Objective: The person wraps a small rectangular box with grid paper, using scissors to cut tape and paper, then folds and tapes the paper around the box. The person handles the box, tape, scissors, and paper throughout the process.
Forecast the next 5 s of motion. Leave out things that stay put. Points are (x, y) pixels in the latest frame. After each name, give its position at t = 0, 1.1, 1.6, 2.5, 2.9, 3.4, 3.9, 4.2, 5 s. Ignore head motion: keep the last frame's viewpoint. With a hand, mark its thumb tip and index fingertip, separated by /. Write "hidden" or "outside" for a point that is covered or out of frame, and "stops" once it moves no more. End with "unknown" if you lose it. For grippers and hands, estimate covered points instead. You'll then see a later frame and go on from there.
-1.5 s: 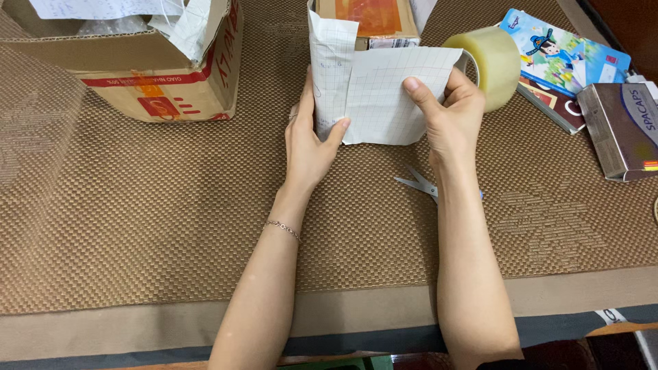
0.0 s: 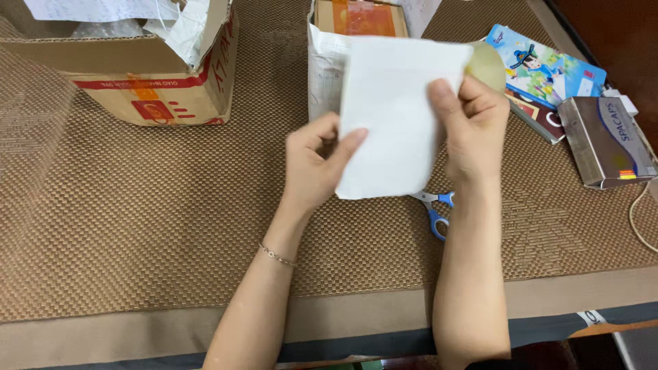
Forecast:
white grid paper sheet: (396, 116) (352, 128) (358, 121) (296, 83) (343, 71) (384, 76) (364, 58) (359, 47) (256, 42)
blue-handled scissors: (430, 202) (430, 202) (424, 166) (414, 107) (453, 110) (498, 119) (495, 114) (484, 119) (336, 163)
left hand: (360, 133)/(357, 137) (306, 122)/(314, 117) (305, 118)/(316, 111) (244, 104)/(254, 108) (286, 119)/(295, 105) (326, 143)/(338, 108) (338, 137)/(347, 144) (347, 142)/(352, 142) (290, 113)/(297, 117)
right hand: (438, 87)/(430, 85) (402, 123)/(407, 101) (373, 143)/(377, 121) (433, 152)/(380, 115) (387, 123)/(427, 94) (436, 107)/(475, 92) (431, 118)/(461, 88) (412, 123)/(452, 92) (301, 195)/(311, 171)

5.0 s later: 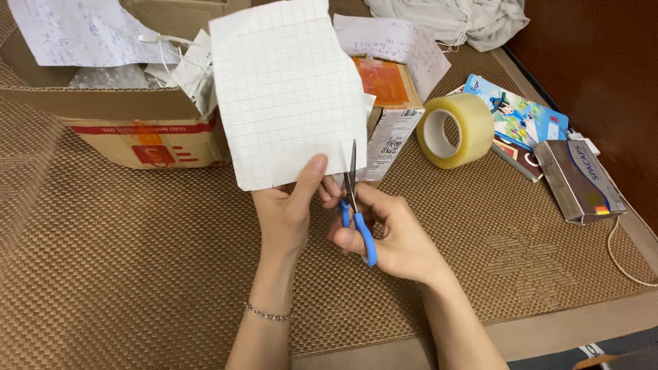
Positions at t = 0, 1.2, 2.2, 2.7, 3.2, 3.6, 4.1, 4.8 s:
white grid paper sheet: (290, 95) (284, 95) (283, 97) (295, 97) (309, 102) (281, 124) (266, 134) (278, 141)
left hand: (320, 160)/(324, 163) (323, 162)/(325, 161) (323, 161)/(324, 158) (332, 166)/(332, 169) (342, 174)/(339, 169) (186, 152)/(244, 128) (244, 144)/(243, 124) (247, 144)/(248, 126)
right hand: (332, 239)/(333, 212) (326, 237)/(324, 207) (325, 240)/(327, 216) (324, 238)/(329, 205) (338, 226)/(341, 208) (333, 243)/(340, 217) (326, 244)/(333, 222) (326, 237)/(334, 214)

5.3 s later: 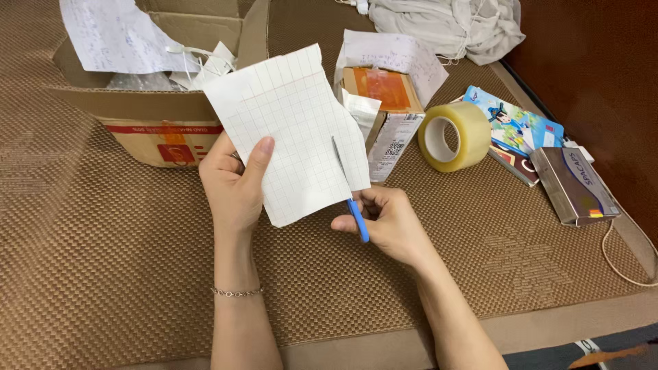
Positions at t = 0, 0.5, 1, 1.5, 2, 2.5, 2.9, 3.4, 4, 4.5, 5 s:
white grid paper sheet: (290, 135) (292, 138) (300, 143) (294, 140) (259, 122) (283, 136) (288, 138) (316, 157) (315, 157) (312, 158) (317, 164)
blue-handled scissors: (351, 195) (352, 198) (356, 196) (357, 196) (373, 206) (401, 191) (374, 206) (365, 203) (362, 195) stops
left hand: (268, 139)/(270, 125) (270, 140)/(273, 126) (277, 146)/(280, 134) (274, 146)/(277, 132) (234, 135)/(238, 122) (259, 141)/(262, 126) (268, 141)/(273, 128) (293, 153)/(298, 140) (293, 153)/(301, 144) (291, 154)/(299, 146) (296, 159)/(304, 149)
right hand: (334, 226)/(342, 211) (333, 230)/(343, 211) (339, 227)/(353, 212) (338, 226)/(356, 213) (374, 255)/(361, 226) (413, 228)/(378, 199) (376, 250)/(358, 216) (358, 240)/(357, 220) (341, 224)/(349, 205) (335, 225)/(351, 211) (338, 225)/(350, 210)

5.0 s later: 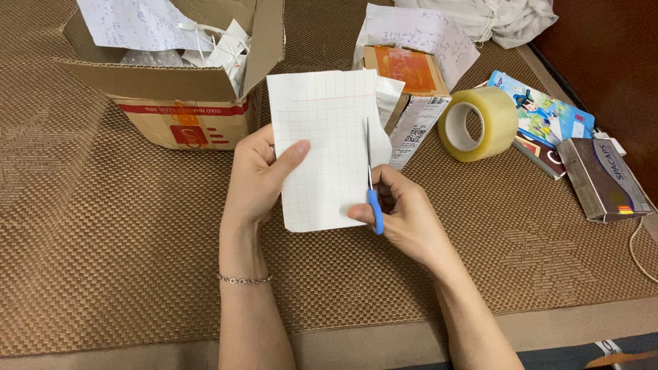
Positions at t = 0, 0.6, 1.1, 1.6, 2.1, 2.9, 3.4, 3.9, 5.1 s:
white grid paper sheet: (327, 148) (328, 149) (334, 157) (333, 157) (339, 165) (343, 171) (342, 170) (329, 169) (355, 113)
blue-handled scissors: (371, 181) (371, 179) (377, 177) (374, 176) (382, 174) (387, 170) (388, 170) (422, 162) (469, 152)
left hand: (305, 143)/(313, 133) (307, 143)/(315, 130) (316, 152)/(323, 141) (315, 151)/(322, 140) (323, 160)/(330, 154) (327, 167)/(335, 154) (326, 166)/(334, 154) (316, 165)/(322, 154) (311, 144)/(313, 140)
right hand: (348, 213)/(361, 198) (345, 207)/(360, 194) (347, 205)/(365, 189) (345, 203)/(363, 193) (352, 197)/(367, 183) (356, 190)/(370, 178) (356, 191)/(374, 184) (399, 193)/(394, 150) (422, 161)/(458, 124)

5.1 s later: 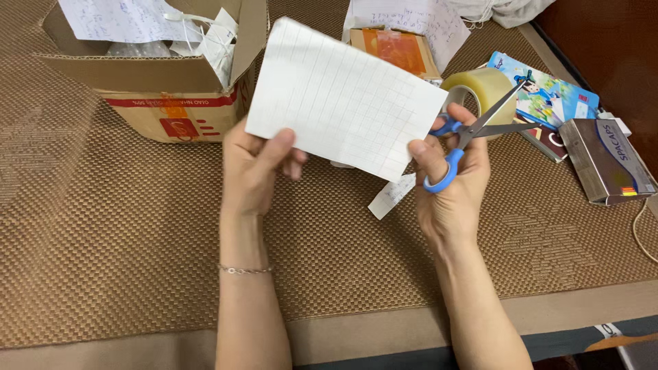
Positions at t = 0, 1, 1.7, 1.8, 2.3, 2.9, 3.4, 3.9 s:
white grid paper sheet: (344, 100) (213, 63) (258, 57) (241, 56) (357, 97) (281, 55) (293, 65) (283, 68)
blue-handled scissors: (466, 137) (342, 187) (350, 178) (351, 174) (325, 222) (371, 156) (370, 156) (360, 162)
left hand: (300, 134)/(302, 129) (255, 106)/(135, 108) (292, 115)/(301, 96) (316, 122)/(312, 97) (328, 164)/(327, 167) (312, 120)/(296, 86) (338, 133)/(322, 87) (318, 128)/(314, 91)
right hand: (417, 148)/(454, 108) (328, 213)/(328, 183) (325, 204)/(331, 180) (324, 207)/(334, 177) (326, 275)/(292, 226) (349, 184)/(353, 145) (353, 185)/(345, 149) (344, 190)/(338, 154)

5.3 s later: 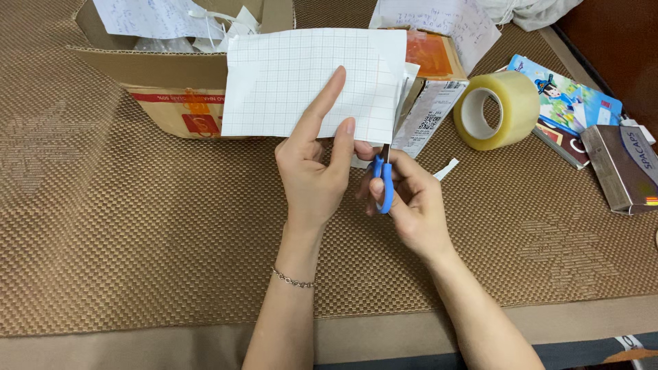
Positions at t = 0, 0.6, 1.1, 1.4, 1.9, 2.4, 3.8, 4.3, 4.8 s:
white grid paper sheet: (314, 84) (325, 83) (340, 90) (341, 89) (356, 96) (354, 97) (350, 106) stops
blue-handled scissors: (387, 154) (396, 159) (407, 154) (410, 154) (429, 145) (430, 146) (423, 147) (418, 149) (426, 148)
left hand: (354, 122)/(339, 75) (357, 127)/(347, 81) (369, 132)/(362, 84) (370, 133)/(363, 84) (379, 142)/(380, 94) (375, 140)/(374, 93) (374, 144)/(381, 97) (371, 142)/(375, 98) (376, 144)/(385, 99)
right hand: (373, 179)/(365, 156) (377, 182)/(369, 159) (387, 174)/(383, 160) (390, 176)/(384, 161) (410, 164)/(400, 156) (426, 178)/(392, 149) (404, 166)/(399, 151) (396, 169)/(396, 153) (408, 171)/(398, 156)

